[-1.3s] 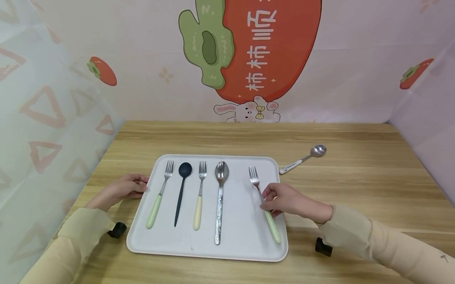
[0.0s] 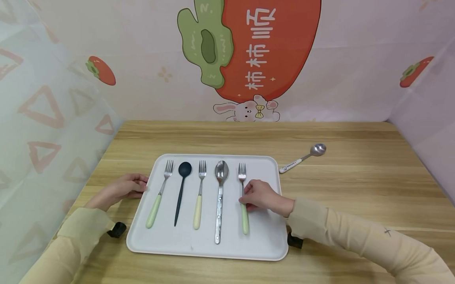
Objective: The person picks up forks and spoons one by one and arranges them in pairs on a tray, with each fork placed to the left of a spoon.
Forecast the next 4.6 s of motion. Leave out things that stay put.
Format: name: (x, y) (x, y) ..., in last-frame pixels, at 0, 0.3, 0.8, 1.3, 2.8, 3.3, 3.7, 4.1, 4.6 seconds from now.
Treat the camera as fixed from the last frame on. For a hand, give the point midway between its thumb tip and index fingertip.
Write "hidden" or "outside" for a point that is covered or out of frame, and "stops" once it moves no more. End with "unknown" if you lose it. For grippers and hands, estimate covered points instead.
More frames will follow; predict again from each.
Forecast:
round metal spoon with white patterned handle: (304, 158) (304, 158) (304, 158) (304, 158) (303, 159) (304, 159) (307, 162) (309, 165) (304, 171)
right hand: (239, 199) (239, 200) (239, 199) (252, 196) (294, 164) (298, 165) (303, 168) (306, 169) (302, 176)

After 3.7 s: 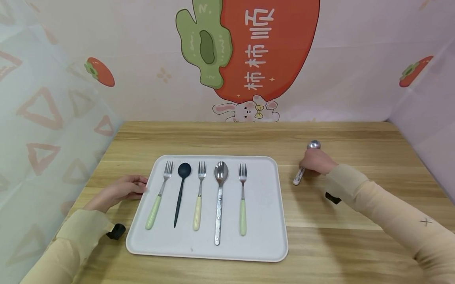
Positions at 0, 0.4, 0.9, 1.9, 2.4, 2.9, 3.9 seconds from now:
round metal spoon with white patterned handle: (306, 163) (309, 165) (304, 172) (286, 189) (270, 191) (265, 195) hidden
right hand: (303, 168) (305, 169) (301, 176) (283, 195) (269, 196) (262, 201) unknown

